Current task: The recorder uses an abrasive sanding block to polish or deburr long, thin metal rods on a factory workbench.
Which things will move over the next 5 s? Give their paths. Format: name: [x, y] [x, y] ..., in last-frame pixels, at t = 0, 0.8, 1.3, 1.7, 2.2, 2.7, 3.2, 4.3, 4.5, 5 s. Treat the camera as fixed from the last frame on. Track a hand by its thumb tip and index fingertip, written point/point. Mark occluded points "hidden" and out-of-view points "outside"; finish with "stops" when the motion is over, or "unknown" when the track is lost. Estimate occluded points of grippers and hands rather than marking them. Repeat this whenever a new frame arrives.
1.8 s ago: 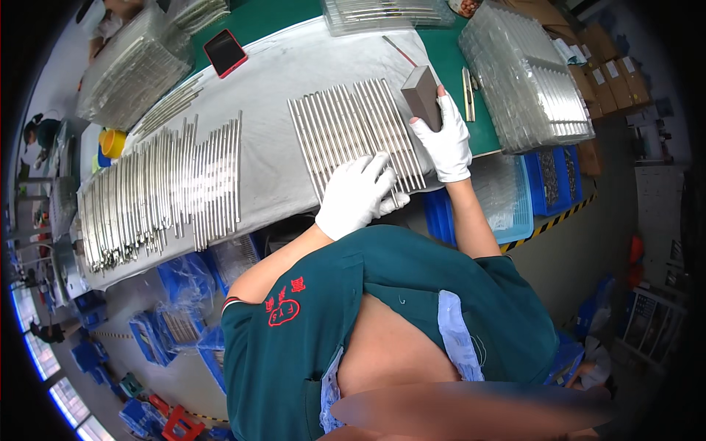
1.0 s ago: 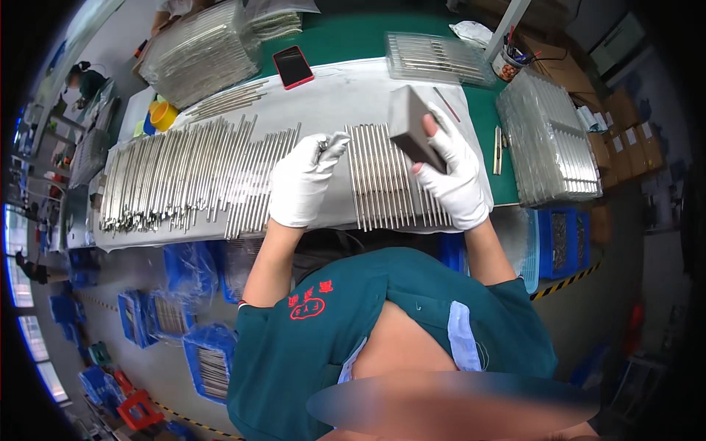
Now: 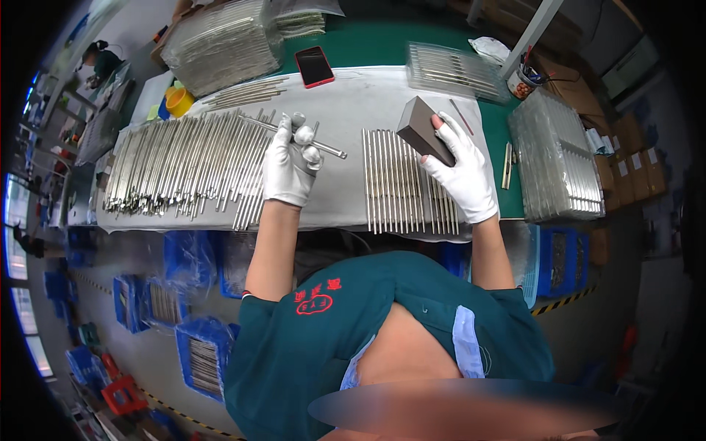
dark gray sanding block: [424, 129] [369, 163] [445, 133] [472, 138] [475, 139] [475, 138] [475, 138] [478, 133] stops
thin metal rod: [295, 137] [265, 162] [329, 153] [279, 87] [234, 18] [240, 18] hidden hidden hidden hidden
left hand: [278, 118]/[298, 120] [266, 142]/[285, 139] [347, 164]/[343, 161] [303, 94]/[311, 113] [226, 6]/[233, 10] [226, 9]/[242, 9] outside [356, 198]/[368, 177] [356, 197]/[369, 177] [391, 203]/[382, 171]
right hand: [422, 159]/[432, 117] [375, 205]/[371, 156] [442, 154]/[454, 124] [460, 155]/[480, 132] [465, 157]/[482, 136] [466, 157]/[483, 135] [465, 155]/[483, 135] [413, 209]/[419, 174] [402, 211]/[408, 175] [394, 216]/[398, 178]

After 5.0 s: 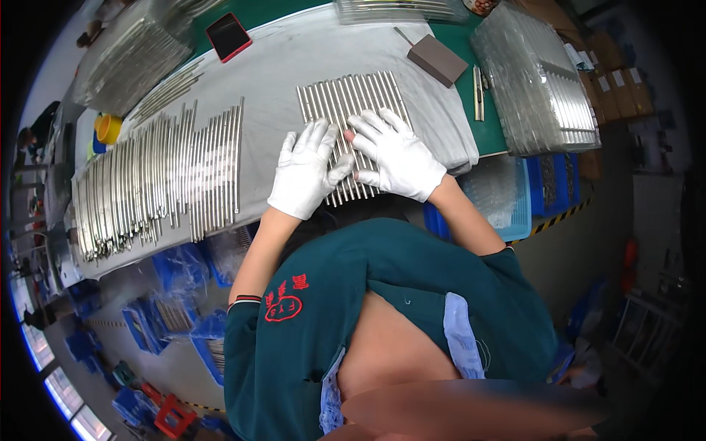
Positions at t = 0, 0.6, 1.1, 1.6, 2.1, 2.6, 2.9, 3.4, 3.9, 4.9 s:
batch of thin metal rods: [356, 135] [358, 135] [341, 138] [361, 132] [336, 143] [341, 142] [346, 142] [339, 144] [346, 144] [370, 133]
left hand: [349, 161]/[331, 127] [353, 170]/[339, 131] [319, 176]/[300, 140] [362, 174]/[352, 138] [288, 177]/[283, 152] [288, 175]/[283, 152] [285, 176]/[280, 155] [287, 175]/[284, 152] [291, 173]/[286, 152] [331, 156]/[324, 132]
right hand: [354, 175]/[351, 130] [367, 171]/[364, 129] [325, 190]/[314, 151] [371, 177]/[367, 137] [362, 112]/[355, 80] [323, 138]/[304, 103] [355, 127]/[342, 93] [315, 143]/[296, 106] [319, 138]/[298, 102] [432, 75]/[449, 45]

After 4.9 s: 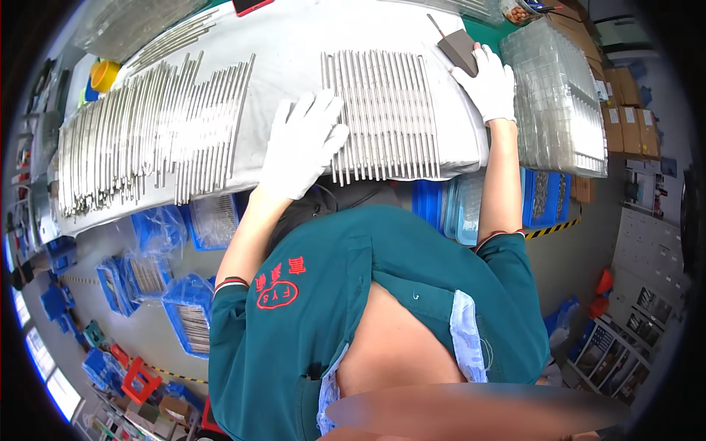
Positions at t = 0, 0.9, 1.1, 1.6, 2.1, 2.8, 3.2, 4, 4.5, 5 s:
dark gray sanding block: [461, 52] [492, 36] [487, 35] [488, 35] [485, 34] [482, 33] [477, 31] [409, 28] [354, 71] [339, 101]
thin metal rod: [328, 117] [314, 117] [312, 113] [311, 115] [287, 114] stops
thin metal rod: hidden [335, 119] [334, 118] [327, 119] [305, 116] [304, 116] [299, 119] stops
thin metal rod: hidden [341, 116] [341, 116] [341, 116] [336, 117] [334, 117] [309, 118] stops
thin metal rod: hidden hidden hidden [347, 114] [343, 114] [341, 114] [343, 112] [349, 140] [343, 142] [341, 150]
left hand: [340, 131]/[336, 104] [315, 132]/[305, 105] [343, 138]/[338, 105] [332, 140]/[325, 109] [350, 143]/[345, 108] [344, 142]/[341, 108] [351, 150]/[332, 152] [355, 169]/[361, 182] [362, 184]/[361, 195] [361, 188]/[361, 197]
right hand: [454, 68]/[477, 44] [473, 43]/[500, 36] [470, 42]/[496, 35] [470, 41]/[497, 35] [465, 41]/[495, 35] [462, 40]/[490, 34] [458, 40]/[485, 30] [405, 43]/[415, 19] [367, 99]/[354, 69] [360, 128]/[331, 94]

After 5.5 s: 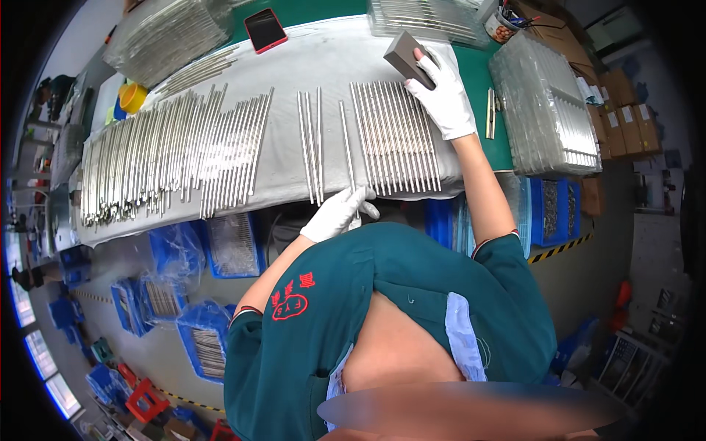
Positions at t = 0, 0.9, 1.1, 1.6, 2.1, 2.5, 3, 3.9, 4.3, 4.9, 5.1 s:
dark gray sanding block: [409, 61] [443, 67] [444, 67] [441, 68] [348, 51] [316, 78] [307, 72] [387, 97] [362, 105] [399, 50] [393, 60]
thin metal rod: [349, 158] [341, 141] [340, 141] [327, 145] stops
thin metal rod: [360, 138] [352, 140] [351, 141] [353, 140] [355, 141] [351, 144] [347, 151] [354, 180] [354, 175] [357, 171] [323, 132]
left hand: [365, 193]/[372, 201] [361, 172]/[357, 142] [360, 172]/[354, 143] [342, 153]/[330, 130] [368, 149]/[352, 119] [374, 205]/[359, 161] [351, 185]/[362, 201] [361, 179]/[371, 192] [364, 180]/[370, 202] [367, 184]/[369, 209] [317, 148]/[325, 140]
right hand: [405, 83]/[414, 50] [431, 85]/[454, 61] [432, 84]/[454, 62] [430, 84]/[451, 60] [351, 57]/[355, 43] [319, 85]/[323, 59] [311, 74]/[316, 58] [392, 121]/[386, 87] [374, 132]/[361, 102] [400, 76]/[403, 38] [390, 104]/[396, 53]

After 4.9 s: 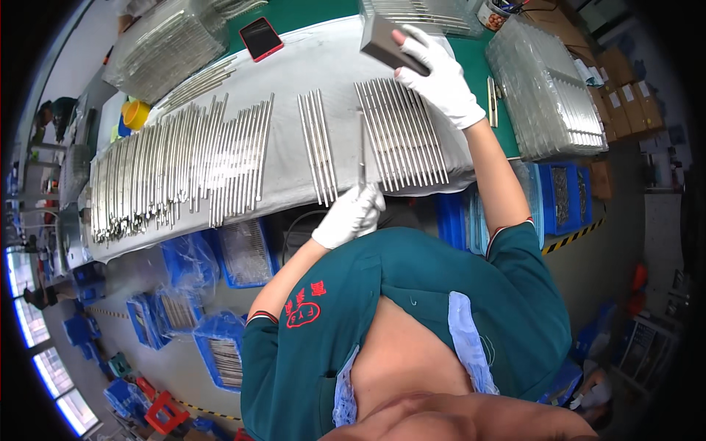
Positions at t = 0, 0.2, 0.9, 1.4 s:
dark gray sanding block: [392, 46] [384, 55] [349, 96] [418, 83]
thin metal rod: [362, 171] [325, 135] [318, 160] [328, 163]
left hand: [373, 183]/[377, 207] [320, 151]/[328, 142] [308, 173]/[311, 158] [321, 185]/[332, 170]
right hand: [395, 72]/[394, 34] [387, 100]/[387, 48] [367, 136]/[344, 90] [353, 119]/[348, 106]

